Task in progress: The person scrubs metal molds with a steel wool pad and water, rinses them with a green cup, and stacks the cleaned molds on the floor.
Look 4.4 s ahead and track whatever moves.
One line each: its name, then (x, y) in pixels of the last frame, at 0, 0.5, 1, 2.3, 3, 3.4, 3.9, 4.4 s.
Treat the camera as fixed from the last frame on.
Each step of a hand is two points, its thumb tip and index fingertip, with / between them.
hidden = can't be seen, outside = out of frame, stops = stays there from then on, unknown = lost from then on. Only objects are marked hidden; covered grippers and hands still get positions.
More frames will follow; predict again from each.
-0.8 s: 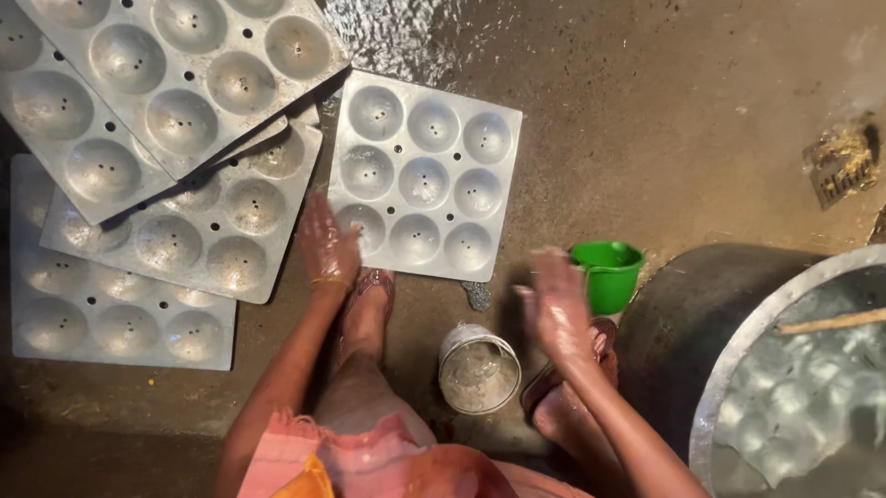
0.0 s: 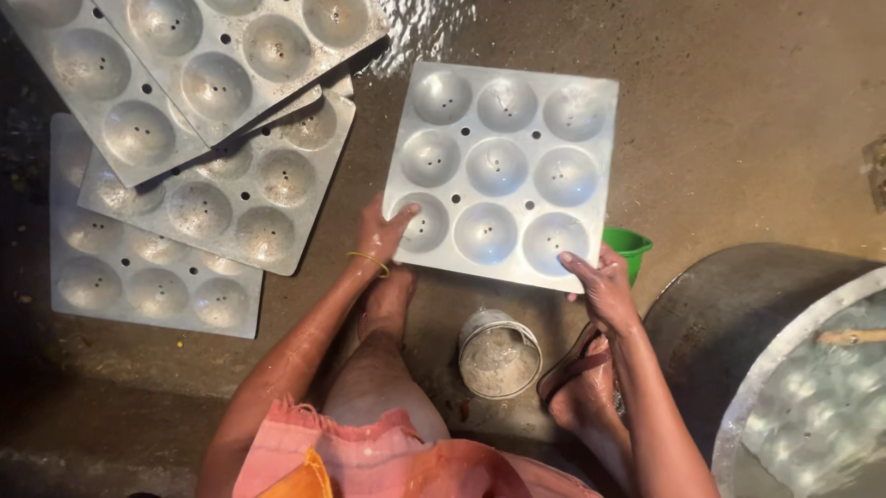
square metal mold with nine cups: (498, 172) (726, 95) hidden (833, 425) hidden hidden hidden hidden
square metal mold with nine cups: (228, 48) (228, 48) (244, 33) (477, 171) (480, 145) (479, 137) (487, 141) (477, 160)
steel wool pad: (500, 274) (500, 274) (500, 274) (508, 264) hidden hidden hidden (520, 303)
left hand: (409, 206)/(405, 201) (353, 135)/(367, 142) (197, 91)/(172, 99) (414, 193)/(404, 183) (429, 204)/(410, 197) (439, 197)/(411, 186) (437, 201)/(423, 197) (416, 211)/(427, 210)
right hand: (564, 254)/(566, 243) (757, 239)/(756, 226) outside (508, 274)/(505, 247) (506, 367)/(488, 346) (501, 361)/(483, 343) (473, 367)/(459, 356) (527, 299)/(503, 293)

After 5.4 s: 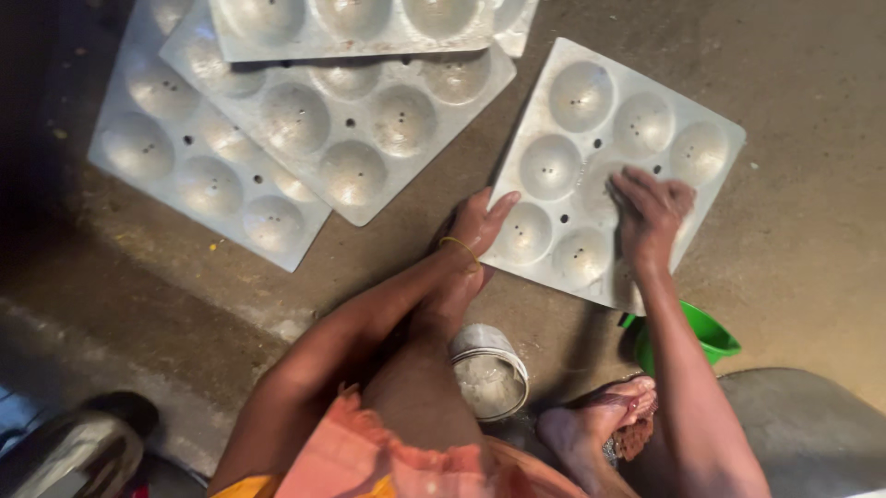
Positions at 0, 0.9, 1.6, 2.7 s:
square metal mold with nine cups: (609, 173) (608, 179) (608, 195) (612, 198)
steel wool pad: (619, 191) (606, 175) (618, 204) (534, 178)
right hand: (607, 195)/(601, 180) (600, 200)/(613, 185) (606, 212)/(607, 197) (530, 194)/(536, 189)

